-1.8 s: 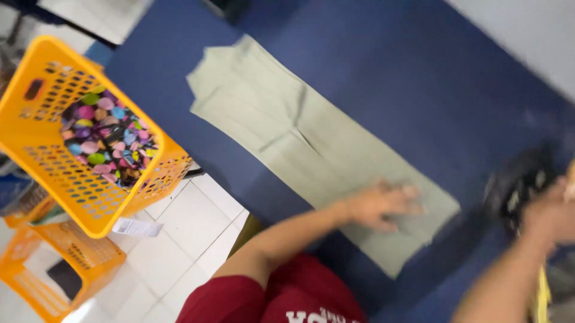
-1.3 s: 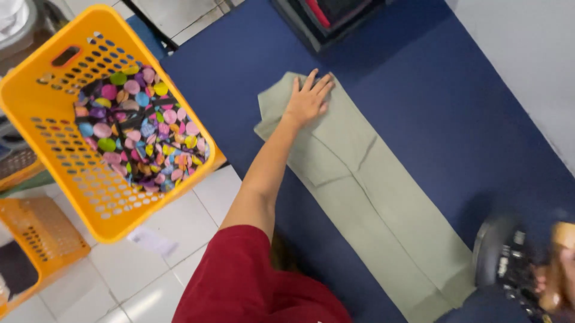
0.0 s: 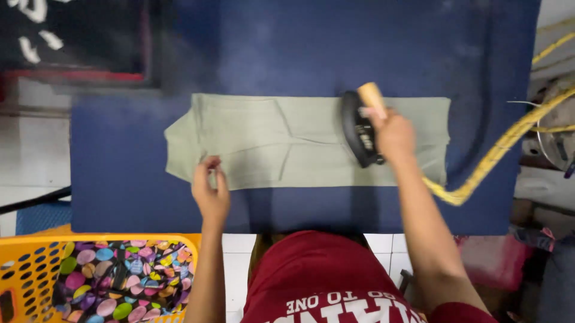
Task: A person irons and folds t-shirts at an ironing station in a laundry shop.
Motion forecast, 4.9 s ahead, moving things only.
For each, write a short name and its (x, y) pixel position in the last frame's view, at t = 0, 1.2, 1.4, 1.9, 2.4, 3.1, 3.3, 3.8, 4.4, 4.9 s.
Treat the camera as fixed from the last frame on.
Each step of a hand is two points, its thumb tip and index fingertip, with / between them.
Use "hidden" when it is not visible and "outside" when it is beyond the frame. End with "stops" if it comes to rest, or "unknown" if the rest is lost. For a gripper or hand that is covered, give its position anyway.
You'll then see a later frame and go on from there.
sage green polo shirt: (307, 142) (313, 142) (322, 141) (262, 140) (254, 139) (253, 137) (253, 136) (256, 138) (250, 142) (248, 142)
black steam iron with wooden handle: (364, 127) (463, 80) stops
left hand: (216, 171)/(217, 162) (366, 171)/(368, 149) (345, 167)/(349, 152) (201, 130)/(204, 122) (190, 160)/(177, 153) (198, 171)/(191, 171) (185, 169)/(181, 170) (192, 166)/(183, 166) (231, 133)/(212, 99) (296, 108)/(306, 90)
right hand: (367, 110)/(378, 120) (443, 138)/(431, 136) (435, 132)/(436, 119) (242, 134)/(250, 113) (298, 141)/(304, 124) (295, 140)/(307, 121) (296, 140)/(309, 122) (317, 164)/(323, 166) (288, 128)/(300, 105) (309, 180)/(319, 177)

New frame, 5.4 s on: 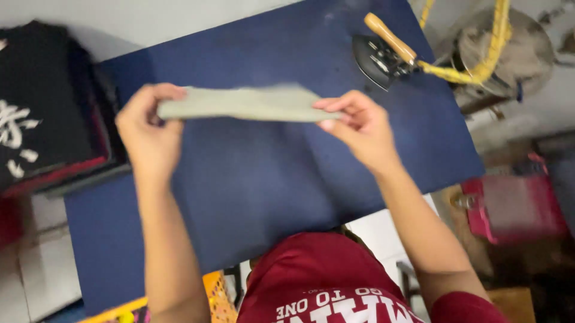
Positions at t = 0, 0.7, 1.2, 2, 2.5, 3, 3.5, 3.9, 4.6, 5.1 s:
sage green polo shirt: (247, 104) (297, 129) (298, 130) (296, 126) (296, 126) (296, 126) (296, 126) (296, 126) (296, 126) (292, 121)
black steam iron with wooden handle: (382, 58) (382, 58) (382, 58) (378, 61) (350, 107) (302, 74) (355, 144) (312, 132) (305, 145) (314, 151)
left hand: (184, 114)/(191, 104) (304, 192)/(303, 194) (285, 173)/(278, 172) (334, 104)/(318, 76) (284, 69)/(275, 53) (301, 191)/(298, 188) (307, 195)/(304, 194) (314, 203)/(304, 196) (221, 135)/(221, 132) (242, 119)/(240, 119)
right hand: (323, 124)/(330, 112) (361, 142)/(365, 142) (340, 120)/(345, 121) (379, 38)/(398, 25) (354, 83)/(357, 90) (291, 42)/(301, 54) (355, 127)/(367, 138) (293, 125)/(306, 103) (287, 138)/(299, 107) (304, 144)/(311, 119)

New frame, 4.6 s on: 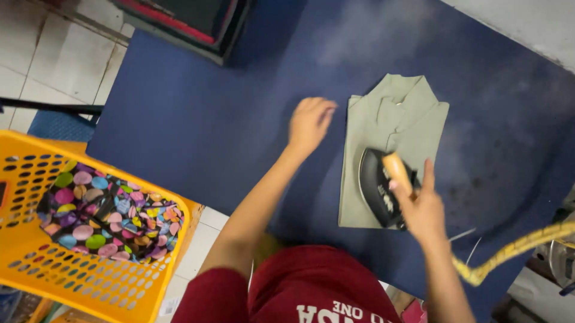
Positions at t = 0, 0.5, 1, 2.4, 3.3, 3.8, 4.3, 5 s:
sage green polo shirt: (391, 148) (392, 150) (393, 146) (391, 164) stops
black steam iron with wooden handle: (386, 187) (382, 190) (384, 187) (330, 224) (420, 134) (427, 156) (389, 167) (375, 220)
left hand: (330, 112)/(333, 110) (353, 106)/(352, 104) (348, 98)/(350, 94) (270, 250)/(268, 243) (278, 243)/(275, 235) (285, 221)/(283, 213) (274, 250)/(272, 242) (276, 255)/(275, 249)
right hand: (392, 184)/(428, 164) (390, 189)/(417, 173) (396, 183)/(413, 180) (330, 244)/(342, 236) (451, 126)/(453, 137) (460, 156)/(462, 167) (408, 173)/(414, 179) (399, 244)/(406, 241)

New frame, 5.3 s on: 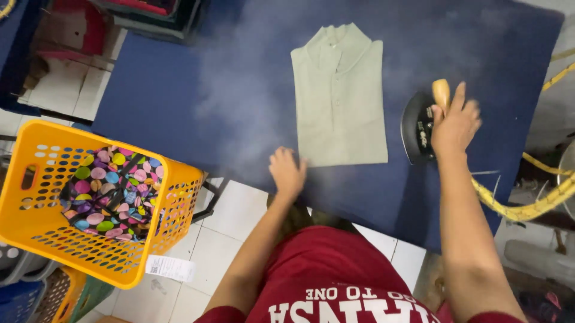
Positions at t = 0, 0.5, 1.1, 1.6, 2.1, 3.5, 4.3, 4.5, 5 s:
sage green polo shirt: (340, 99) (334, 93) (160, 42) outside outside (177, 33) (143, 10) stops
stack of folded dark t-shirts: (148, 13) (148, 13) (148, 13) (148, 13) (148, 13) (152, 54) hidden hidden hidden
left hand: (305, 159)/(293, 152) (305, 151)/(306, 134) outside outside outside (139, 93)/(149, 88) outside outside (159, 24)/outside
right hand: (436, 107)/(464, 84) (389, 130)/(386, 124) outside outside outside (233, 29)/(237, 30) outside outside outside

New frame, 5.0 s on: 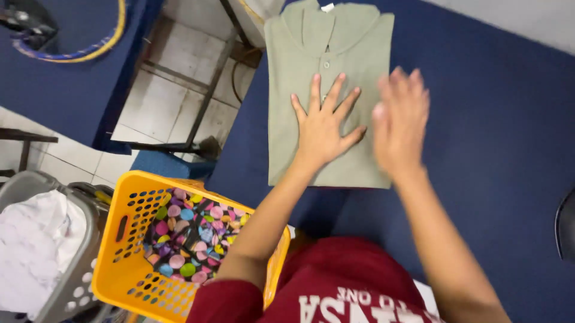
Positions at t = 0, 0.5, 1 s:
left hand: (364, 130)/(360, 90) (256, 160)/(260, 165) (262, 170)/(261, 174)
right hand: (378, 109)/(381, 80) (395, 156)/(396, 164) (382, 168)/(390, 170)

